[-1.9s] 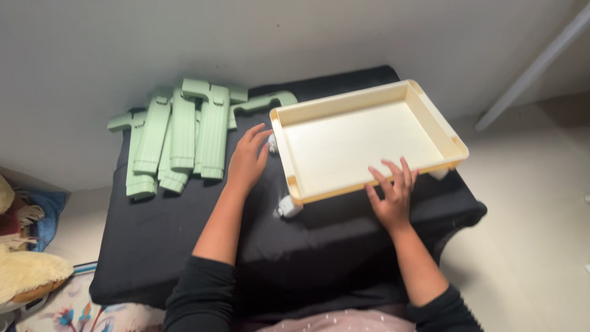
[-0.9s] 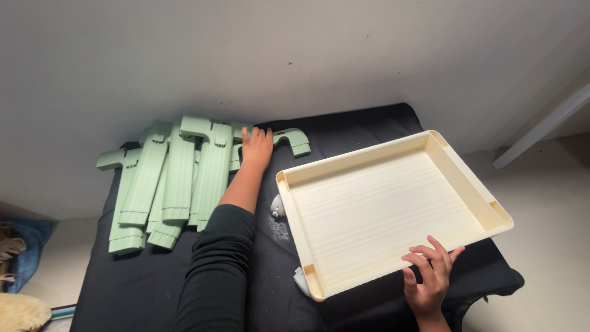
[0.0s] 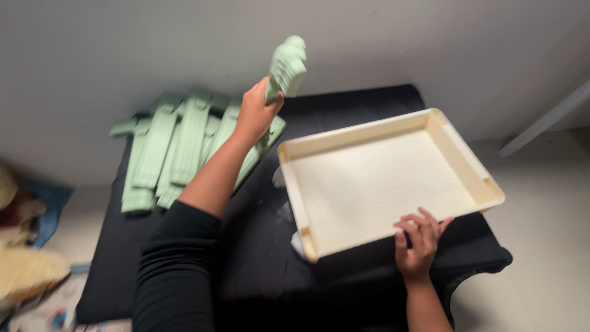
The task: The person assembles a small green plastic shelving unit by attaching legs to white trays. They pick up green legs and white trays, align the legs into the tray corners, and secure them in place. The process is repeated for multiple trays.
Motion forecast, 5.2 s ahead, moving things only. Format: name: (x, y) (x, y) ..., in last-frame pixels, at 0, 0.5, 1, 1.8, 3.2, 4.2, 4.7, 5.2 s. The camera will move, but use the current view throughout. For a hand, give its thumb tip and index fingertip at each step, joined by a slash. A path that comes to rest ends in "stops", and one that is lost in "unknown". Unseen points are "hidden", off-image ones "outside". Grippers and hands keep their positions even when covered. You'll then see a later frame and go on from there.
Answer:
white wheeled tray: (387, 182) (380, 178) (369, 176) (377, 182) (335, 171) (376, 166) (369, 173) (369, 180)
pair of green curved handles: (278, 81) (166, 254) (132, 269) (120, 262) (131, 258) stops
left hand: (282, 93)/(278, 88) (172, 256)/(175, 226) (146, 251)/(158, 241) (148, 221)/(150, 207) (360, 248)/(344, 218) (341, 230)/(338, 214) (314, 230)/(313, 208) (242, 188)/(238, 172)
right hand: (397, 229)/(396, 226) (399, 223)/(398, 219) (407, 225)/(408, 220) (409, 232)/(409, 225) (387, 251)/(376, 239) (438, 239)/(429, 228) (403, 239)/(417, 231) (238, 180)/(241, 161)

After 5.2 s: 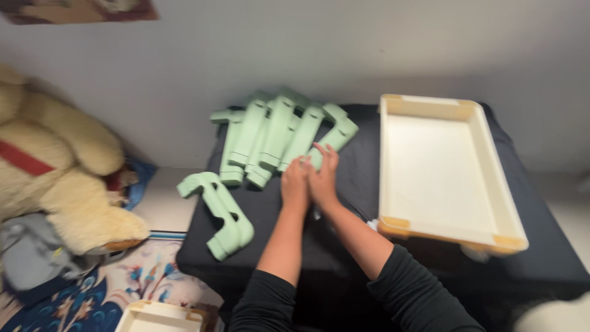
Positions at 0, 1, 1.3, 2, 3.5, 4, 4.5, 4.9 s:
white wheeled tray: (442, 171) (442, 171) (442, 171) (442, 171) (434, 178) (434, 187) stops
green L-shaped leg: (333, 140) (321, 135) (360, 137) (536, 149) (549, 131) (543, 116) (556, 115) (551, 114)
left hand: (309, 170)/(308, 156) (295, 169)/(296, 165) (330, 193)/(334, 175) (492, 211)/(504, 183) (445, 230)/(462, 221) (443, 230)/(466, 216) (444, 232)/(469, 212) (442, 229)/(468, 208)
right hand: (309, 162)/(314, 145) (320, 166)/(321, 153) (356, 192)/(365, 160) (527, 210)/(544, 178) (547, 206)/(549, 171) (569, 190)/(554, 150) (572, 193)/(564, 151) (564, 196)/(563, 152)

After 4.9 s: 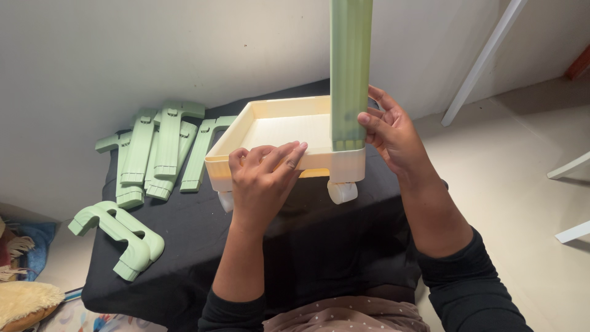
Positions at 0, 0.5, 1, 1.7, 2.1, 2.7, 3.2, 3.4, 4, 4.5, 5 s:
white wheeled tray: (288, 138) (285, 135) (287, 135) (299, 130) (301, 129) (317, 124) stops
green L-shaped leg: (350, 63) (345, 63) (344, 64) (346, 119) (351, 127) (356, 135) (357, 138) (357, 138) (405, 116) stops
green L-shaped leg: (197, 154) (197, 154) (197, 154) (197, 154) (197, 154) (197, 154) (197, 154) (197, 154) (197, 154) (197, 154) (210, 148)
left hand: (299, 169)/(303, 143) (295, 166)/(298, 141) (295, 166)/(302, 142) (304, 177)/(312, 166) (315, 185)/(316, 167) (344, 139)/(349, 133) (345, 146)/(348, 140) (345, 146)/(347, 140) (326, 161)/(327, 149) (196, 171)/(191, 164) (206, 177)/(194, 172)
right hand: (363, 114)/(361, 86) (356, 123)/(356, 96) (346, 194)/(357, 117) (340, 189)/(360, 142) (343, 191)/(362, 145) (370, 149)/(357, 148) (370, 157)/(356, 150) (368, 156)/(356, 154) (412, 138)/(410, 130) (220, 173)/(214, 160) (210, 177)/(211, 166)

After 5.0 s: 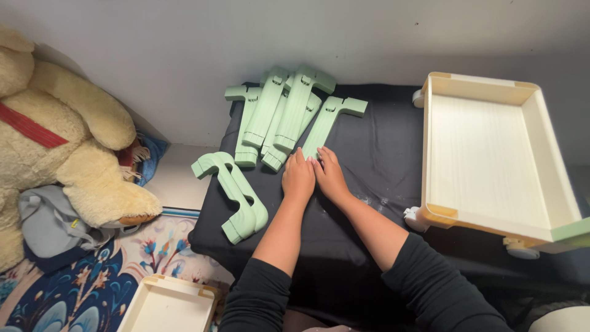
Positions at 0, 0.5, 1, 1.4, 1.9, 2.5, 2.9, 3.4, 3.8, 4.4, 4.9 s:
green L-shaped leg: (323, 127) (322, 142) (343, 120) (455, 129) (476, 153) (471, 152) (470, 156) (468, 159) (468, 154) (467, 158) (475, 168)
left hand: (309, 158)/(298, 147) (323, 162)/(305, 146) (338, 172)/(328, 142) (421, 189)/(422, 155) (438, 200)/(444, 169) (436, 201)/(441, 169) (439, 201)/(442, 170) outside outside outside (470, 212)/(458, 175)
right hand: (313, 159)/(317, 147) (330, 150)/(322, 151) (351, 168)/(356, 142) (458, 195)/(469, 163) (470, 208)/(481, 177) (465, 206)/(475, 179) (464, 209)/(471, 183) (461, 210)/(462, 191) (462, 207)/(461, 192) (462, 208)/(460, 193) (459, 210)/(456, 191)

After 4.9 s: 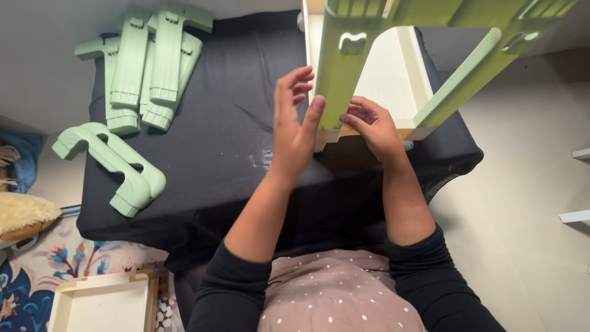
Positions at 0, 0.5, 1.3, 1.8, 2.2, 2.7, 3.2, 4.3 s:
white wheeled tray: (371, 66) (371, 66) (371, 66) (371, 67) (371, 61) (352, 69) (361, 72) (335, 48)
green L-shaped leg: (470, 76) (470, 76) (470, 76) (464, 67) (458, 65) (411, 79) (337, 86) (237, 20)
green L-shaped leg: (340, 69) (339, 69) (344, 64) (328, 60) (319, 54) (285, 30) (255, 22) outside
left hand: (321, 95)/(311, 67) (340, 78)/(336, 67) (341, 77)/(338, 69) (317, 122)/(308, 97) (311, 121)/(299, 96) (307, 118)/(292, 98) (349, 152)/(325, 110) (265, 87)/(228, 51)
right hand: (344, 118)/(340, 101) (342, 121)/(336, 104) (345, 121)/(346, 101) (422, 120)/(439, 98) (418, 124)/(431, 103) (391, 143)/(402, 120) (339, 160)/(345, 132) (354, 153)/(360, 132)

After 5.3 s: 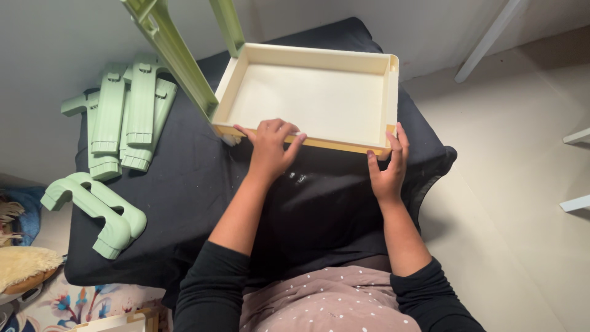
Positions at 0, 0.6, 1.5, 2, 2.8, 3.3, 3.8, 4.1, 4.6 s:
white wheeled tray: (312, 97) (293, 92) (290, 99) (294, 102) stops
green L-shaped leg: (180, 60) (171, 41) (191, 21) (218, 16) (222, 27) outside stops
green L-shaped leg: (226, 20) (234, 9) (274, 4) (304, 3) (305, 3) outside stops
left hand: (304, 137)/(298, 137) (311, 133)/(309, 134) (272, 131)/(271, 138) (260, 176)/(255, 161) (268, 199)/(255, 176) (265, 195)/(257, 179) (162, 147)/(142, 133) (161, 143)/(128, 130) (162, 142)/(139, 134)
right hand: (367, 151)/(386, 133) (342, 171)/(353, 144) (321, 164)/(319, 143) (295, 175)/(303, 156) (292, 174)/(297, 156) (253, 191)/(248, 171) (163, 136)/(164, 118) (159, 143)/(161, 125) (177, 132)/(176, 134)

